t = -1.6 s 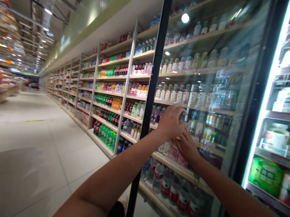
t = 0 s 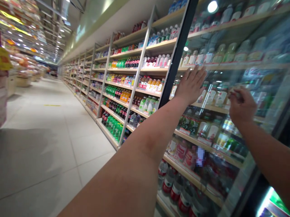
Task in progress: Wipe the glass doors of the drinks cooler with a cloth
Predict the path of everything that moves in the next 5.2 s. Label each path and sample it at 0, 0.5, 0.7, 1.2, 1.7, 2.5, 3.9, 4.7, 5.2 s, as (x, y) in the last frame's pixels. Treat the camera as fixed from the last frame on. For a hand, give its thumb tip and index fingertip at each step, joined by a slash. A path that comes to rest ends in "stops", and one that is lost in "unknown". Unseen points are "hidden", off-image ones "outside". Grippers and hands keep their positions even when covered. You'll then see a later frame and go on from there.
small crumpled cloth: (236, 95) (252, 111) (260, 116) (227, 103) (229, 128) (204, 108) (240, 120) (223, 136) (248, 111)
left hand: (202, 89)/(207, 72) (203, 88)/(207, 72) (204, 88)/(208, 72) (204, 88)/(208, 72) (204, 89)/(208, 72) (204, 89)/(209, 72) (210, 87)/(211, 68) (206, 87)/(210, 74) (205, 87)/(211, 75)
right hand: (230, 97)/(232, 90) (244, 111)/(247, 106) (251, 113)/(255, 109) (222, 105)/(223, 99) (226, 134)/(225, 127) (204, 114)/(202, 107) (239, 123)/(236, 117) (222, 144)/(216, 137) (246, 113)/(245, 107)

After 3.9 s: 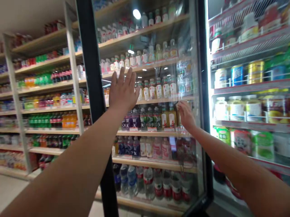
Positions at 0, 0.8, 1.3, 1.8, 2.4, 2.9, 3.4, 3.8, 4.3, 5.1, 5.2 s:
small crumpled cloth: (179, 107) (174, 124) (181, 98) (151, 97) (175, 85) (182, 104) (161, 94) (149, 96) (162, 91) (164, 115) (165, 108)
left hand: (142, 89)/(137, 70) (140, 89)/(140, 76) (140, 90)/(141, 77) (141, 92)/(141, 74) (139, 91)/(141, 76) (147, 93)/(144, 74) (143, 91)/(144, 76) (143, 93)/(142, 77) (139, 91)/(141, 77) stops
right hand: (180, 109)/(176, 105) (176, 131)/(171, 128) (181, 100)/(178, 95) (154, 103)/(147, 98) (174, 86)/(173, 81) (181, 106)/(180, 100) (161, 97)/(158, 89) (152, 102)/(145, 95) (164, 95)/(158, 90) (167, 120)/(162, 113) (166, 112)/(162, 105)

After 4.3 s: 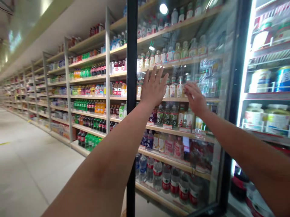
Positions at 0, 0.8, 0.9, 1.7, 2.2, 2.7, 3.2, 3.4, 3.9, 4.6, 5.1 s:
small crumpled cloth: (186, 89) (185, 113) (187, 106) (172, 122) (196, 93) (171, 96) (194, 109) (199, 97) (179, 95) (174, 117) (174, 122)
left hand: (166, 88)/(169, 74) (166, 88)/(169, 73) (165, 89)/(169, 73) (166, 87)/(169, 74) (166, 87)/(169, 75) (165, 89)/(170, 74) (165, 90)/(169, 75) (166, 89)/(170, 74) (174, 103)/(184, 94) (170, 115)/(171, 115) (169, 125)/(174, 121)
right hand: (188, 94)/(183, 88) (187, 118)/(183, 111) (188, 110)/(185, 103) (174, 130)/(169, 123) (195, 95)/(194, 89) (171, 103)/(167, 94) (196, 116)/(193, 108) (198, 100)/(195, 92) (180, 94)/(189, 80) (188, 109)/(188, 98) (188, 110)/(188, 99)

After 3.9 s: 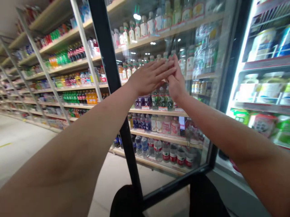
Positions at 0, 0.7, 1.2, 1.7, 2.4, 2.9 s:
small crumpled cloth: (169, 71) (165, 97) (165, 103) (152, 63) (151, 75) (148, 64)
left hand: (163, 82)/(174, 70) (160, 96)/(162, 96) (160, 106)/(166, 102) (149, 73)/(153, 64) (146, 80)/(149, 75) (145, 71)/(150, 65)
right hand: (169, 71)/(178, 51) (179, 88)/(180, 75) stops

